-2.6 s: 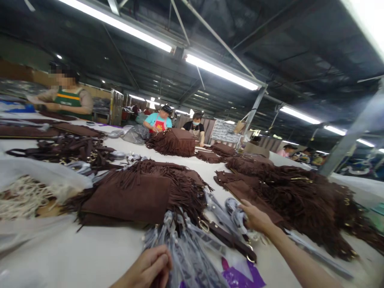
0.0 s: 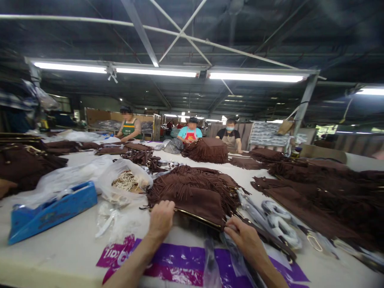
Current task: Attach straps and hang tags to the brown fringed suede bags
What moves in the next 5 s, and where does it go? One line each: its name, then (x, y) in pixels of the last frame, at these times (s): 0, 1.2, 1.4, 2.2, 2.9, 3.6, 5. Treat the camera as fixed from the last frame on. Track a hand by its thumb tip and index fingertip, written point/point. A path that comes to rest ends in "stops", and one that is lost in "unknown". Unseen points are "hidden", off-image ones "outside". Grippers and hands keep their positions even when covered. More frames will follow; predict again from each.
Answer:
coiled plastic-wrapped strap: (284, 231) (304, 217) (240, 247) outside outside outside outside
left hand: (172, 212)/(174, 214) (180, 210)/(185, 211) (234, 266)/(247, 245) (207, 268)/(221, 270) (209, 275)/(212, 277) (212, 274)/(218, 278) (219, 236)/(222, 232)
right hand: (226, 230)/(227, 234) (310, 209)/(320, 224) (247, 232)/(244, 239) (207, 256)/(213, 275) (207, 261)/(212, 283) (226, 286)/outside (234, 249)/(231, 256)

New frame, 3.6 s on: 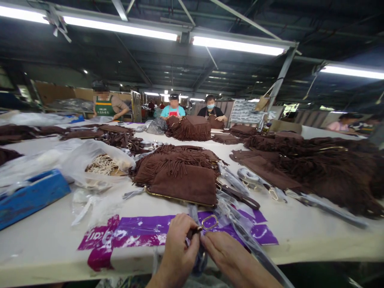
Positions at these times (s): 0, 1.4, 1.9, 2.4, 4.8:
coiled plastic-wrapped strap: (199, 250) (216, 251) (219, 228) (213, 228) (211, 217)
left hand: (194, 234)/(199, 237) (200, 204)/(203, 200) (172, 180)/(173, 184) (172, 174)/(172, 179) (199, 196)/(208, 186)
right hand: (205, 241)/(202, 255) (214, 212)/(211, 217) (203, 204)/(206, 211) (192, 206)/(199, 212) (213, 198)/(210, 200)

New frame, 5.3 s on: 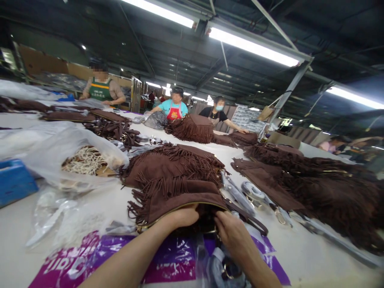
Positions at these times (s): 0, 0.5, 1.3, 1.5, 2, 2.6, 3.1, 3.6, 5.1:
brown fringed suede bag: (180, 198) (183, 196) (178, 198) (178, 198) (179, 199) (181, 201) (181, 198) (181, 198) (188, 205)
coiled plastic-wrapped strap: (224, 270) (224, 270) (224, 270) (224, 270) (224, 270) (224, 270) (224, 270) (224, 270) (231, 263)
left hand: (203, 211)/(207, 208) (208, 212)/(206, 211) (218, 214)/(214, 219) (216, 214)/(213, 216) (217, 220)/(218, 224) (212, 219)/(217, 223) (214, 216)/(216, 221) (215, 216)/(214, 219) (171, 232)/(176, 224)
right hand: (217, 218)/(211, 221) (219, 209)/(210, 205) (218, 190)/(207, 195) (225, 198)/(213, 200) (215, 210)/(212, 210) (225, 217)/(226, 219) (221, 218)/(222, 222) (221, 217)/(221, 220) (225, 267)/(219, 257)

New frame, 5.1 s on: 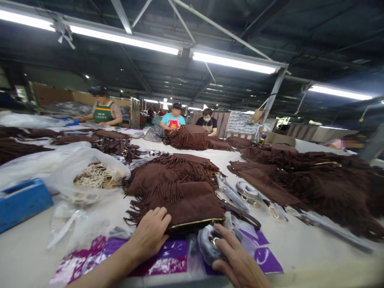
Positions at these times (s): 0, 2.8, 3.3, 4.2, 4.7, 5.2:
brown fringed suede bag: (183, 206) (175, 217) stops
brown cardboard hang tag with string: hidden hidden (101, 181) (245, 219) (264, 223) (291, 249)
left hand: (168, 231)/(173, 223) (108, 185)/(109, 185) (102, 166)/(106, 170) (213, 219)/(220, 245) (236, 278)/(242, 263) (228, 265)/(224, 274)

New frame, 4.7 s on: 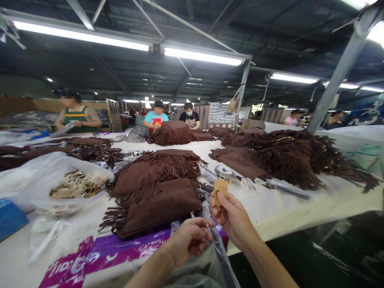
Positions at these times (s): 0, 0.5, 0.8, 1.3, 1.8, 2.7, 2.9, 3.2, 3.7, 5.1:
brown fringed suede bag: (157, 208) (157, 208) (157, 208) (157, 208) (155, 207) (154, 208) (155, 207) (157, 206) (152, 213) (138, 241)
brown cardboard hang tag with string: (221, 190) (244, 207) (231, 251) (232, 253) (218, 254) (191, 257) (195, 254) (200, 251) hidden hidden
left hand: (206, 238)/(212, 227) (201, 231)/(199, 238) (211, 241)/(214, 249) (205, 229)/(209, 221) (189, 221)/(191, 218) (187, 226)/(189, 222) (183, 232)/(186, 225) (179, 236)/(183, 227) (162, 238)/(160, 241) outside
right hand: (218, 193)/(214, 196) (238, 208)/(236, 212) (227, 232)/(225, 213) (206, 213)/(207, 222) (191, 248)/(180, 241) (197, 232)/(192, 233) (197, 228)/(193, 233) (195, 225)/(191, 233) (171, 234)/(169, 248) outside

